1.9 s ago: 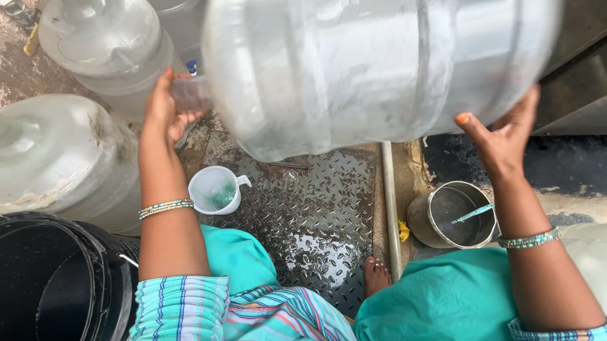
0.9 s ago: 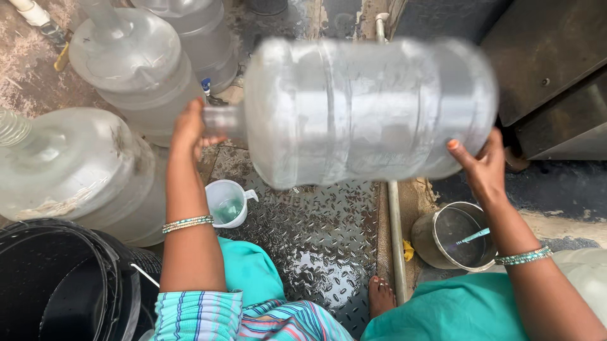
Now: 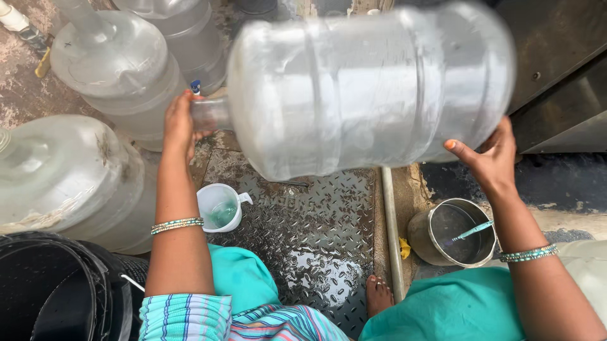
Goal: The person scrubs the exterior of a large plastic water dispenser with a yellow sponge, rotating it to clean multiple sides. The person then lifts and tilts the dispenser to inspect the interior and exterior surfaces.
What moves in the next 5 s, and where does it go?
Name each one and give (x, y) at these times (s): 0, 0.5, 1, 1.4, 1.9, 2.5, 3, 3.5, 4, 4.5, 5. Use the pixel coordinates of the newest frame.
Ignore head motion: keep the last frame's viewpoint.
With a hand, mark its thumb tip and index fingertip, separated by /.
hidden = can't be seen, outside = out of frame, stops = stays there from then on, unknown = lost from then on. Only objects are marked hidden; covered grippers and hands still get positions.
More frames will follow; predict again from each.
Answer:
large clear plastic water jug: (368, 93) (315, 148) (336, 156) (328, 165) (375, 72) (309, 144) (340, 94) (348, 70) (340, 140) (312, 77) (336, 144)
left hand: (187, 92)/(198, 96) (230, 67)/(214, 54) (385, 102)/(376, 74) (320, 102)/(333, 88) (190, 83)/(186, 78) (224, 113)/(211, 92) (273, 102)/(191, 32) (236, 100)/outside (265, 108)/(232, 95) (201, 138)/(119, 33) (258, 114)/(233, 115)
right hand: (450, 147)/(479, 117) (407, 162)/(403, 175) (366, 140)/(383, 101) (347, 118)/(371, 105) (503, 82)/(524, 42) (442, 155)/(432, 155) (455, 142)/(439, 139) (516, 113)/(495, 106) (482, 132)/(467, 151) (582, 114)/(557, 106) (479, 138)/(468, 151)

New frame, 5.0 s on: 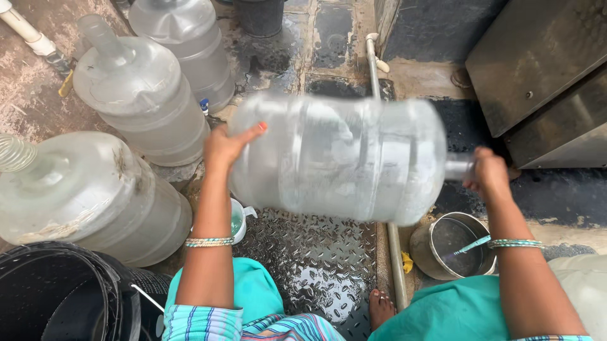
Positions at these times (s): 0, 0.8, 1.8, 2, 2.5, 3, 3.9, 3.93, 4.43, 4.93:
large clear plastic water jug: (339, 158) (337, 171) (345, 82) (349, 89) (329, 164) (369, 83) (362, 79) (356, 77) (351, 87) (363, 92)
left hand: (264, 130)/(239, 131) (269, 136)/(236, 139) (232, 112)/(192, 70) (215, 141)/(162, 73) (259, 133)/(227, 142) (235, 161)/(187, 89) (230, 142)/(168, 76) (234, 136)/(180, 80) (233, 125)/(204, 95) (262, 121)/(228, 91)
right hand: (480, 151)/(470, 164) (467, 151)/(460, 165) (525, 121)/(509, 120) (559, 125)/(537, 122) (457, 150)/(448, 162) (526, 121)/(509, 111) (527, 123)/(507, 120) (517, 125)/(498, 124) (519, 122)/(506, 122) (511, 130)/(496, 136)

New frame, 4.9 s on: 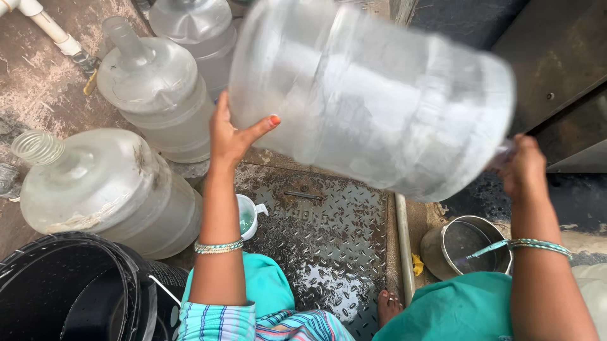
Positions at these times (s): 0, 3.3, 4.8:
large clear plastic water jug: (372, 99) (372, 94) (337, 69)
left hand: (273, 127)/(242, 98) (251, 139)/(200, 82) (250, 56)/outside
right hand: (522, 138)/(507, 143) (598, 113)/(587, 107) (496, 135)/(477, 129)

